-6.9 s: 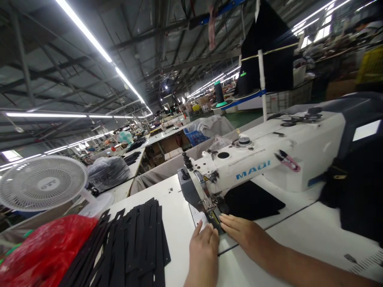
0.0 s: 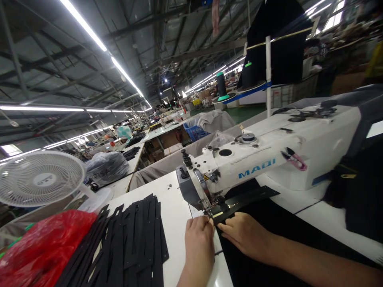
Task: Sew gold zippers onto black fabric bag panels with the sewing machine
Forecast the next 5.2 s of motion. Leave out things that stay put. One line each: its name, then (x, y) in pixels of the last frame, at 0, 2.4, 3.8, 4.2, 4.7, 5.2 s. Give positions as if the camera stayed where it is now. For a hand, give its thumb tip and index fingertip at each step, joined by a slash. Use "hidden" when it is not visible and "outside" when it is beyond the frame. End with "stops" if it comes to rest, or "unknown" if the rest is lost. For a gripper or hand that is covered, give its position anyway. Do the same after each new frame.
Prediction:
black fabric panel with gold zipper: (272, 243) (260, 249) (283, 271) (285, 269) (288, 273) (278, 264)
left hand: (210, 226)/(215, 224) (265, 283)/(267, 267) outside/(242, 267) (223, 248)/(230, 225) (213, 249)/(217, 226) (216, 246)/(223, 228)
right hand: (226, 233)/(225, 238) outside (237, 189)/(235, 186) (252, 179)/(257, 190) (239, 207)/(231, 196) (230, 237)/(215, 221)

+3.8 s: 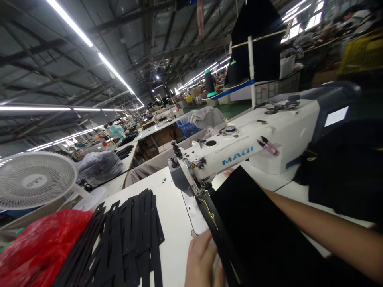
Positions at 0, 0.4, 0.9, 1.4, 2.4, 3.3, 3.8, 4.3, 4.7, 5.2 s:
black fabric panel with gold zipper: (257, 235) (260, 235) (261, 237) (254, 232) (253, 218) (239, 197) (240, 196) (240, 197) (236, 190) (232, 193)
left hand: (221, 253)/(225, 235) (211, 225)/(217, 206) (203, 227)/(206, 208) (205, 225)/(211, 210) (206, 236)/(216, 220) (203, 216)/(210, 208) (208, 230)/(211, 209) (208, 231)/(211, 212) (205, 224)/(210, 210) (205, 227)/(213, 220)
right hand: (223, 175)/(222, 174) (236, 166)/(241, 176) (225, 191)/(219, 182) (216, 216)/(205, 205) (238, 268)/(220, 254) (223, 228)/(208, 224) (208, 198)/(210, 198) (213, 203)/(210, 201) (212, 202)/(208, 198) (243, 182)/(248, 182)

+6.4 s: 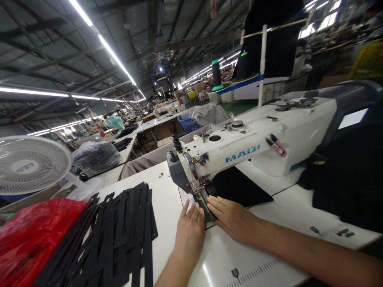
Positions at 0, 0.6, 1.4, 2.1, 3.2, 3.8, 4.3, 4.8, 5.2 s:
black fabric panel with gold zipper: (233, 187) (228, 184) (225, 181) (224, 184) (257, 205) (244, 221) (256, 240) (253, 235) (252, 233)
left hand: (201, 216)/(206, 211) (199, 213)/(207, 213) (197, 204)/(203, 204) (218, 225)/(221, 211) (195, 261)/(206, 233) (228, 227)/(229, 212) (194, 211)/(200, 202) (198, 213)/(203, 205) (200, 213)/(203, 205)
right hand: (216, 218)/(206, 207) (216, 207)/(204, 207) (209, 198)/(202, 204) (248, 203)/(235, 202) unknown

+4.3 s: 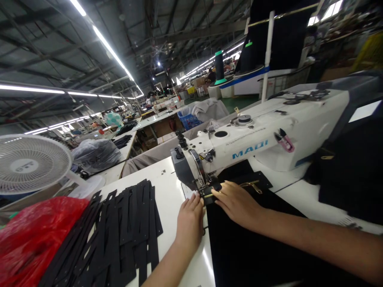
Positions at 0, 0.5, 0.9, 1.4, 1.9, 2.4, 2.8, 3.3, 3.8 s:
black fabric panel with gold zipper: (263, 235) (259, 231) (258, 229) (257, 230) (254, 225) (255, 221) (254, 220) (255, 221) (265, 223)
left hand: (199, 208)/(205, 199) (203, 209)/(207, 202) (204, 209)/(208, 201) (204, 209)/(208, 201) (205, 205)/(207, 199) (203, 205)/(206, 200) (203, 203)/(206, 200) (203, 205)/(205, 200) (209, 267)/(217, 241)
right hand: (218, 198)/(215, 198) (218, 200)/(207, 198) (218, 198)/(208, 198) (219, 198)/(208, 197) (216, 195)/(206, 194) (215, 195)/(205, 196) (214, 193)/(206, 196) (212, 194)/(207, 192) (255, 275)/(237, 248)

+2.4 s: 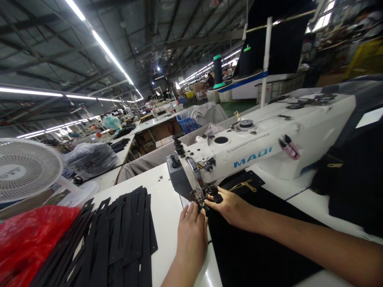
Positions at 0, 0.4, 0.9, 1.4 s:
black fabric panel with gold zipper: (260, 238) (259, 236) (260, 237) (272, 242)
left hand: (202, 217)/(205, 211) (202, 215)/(206, 212) (202, 217)/(204, 211) outside/(219, 263)
right hand: (215, 206)/(205, 207) (214, 204)/(206, 206) (212, 204)/(207, 203) outside/(242, 273)

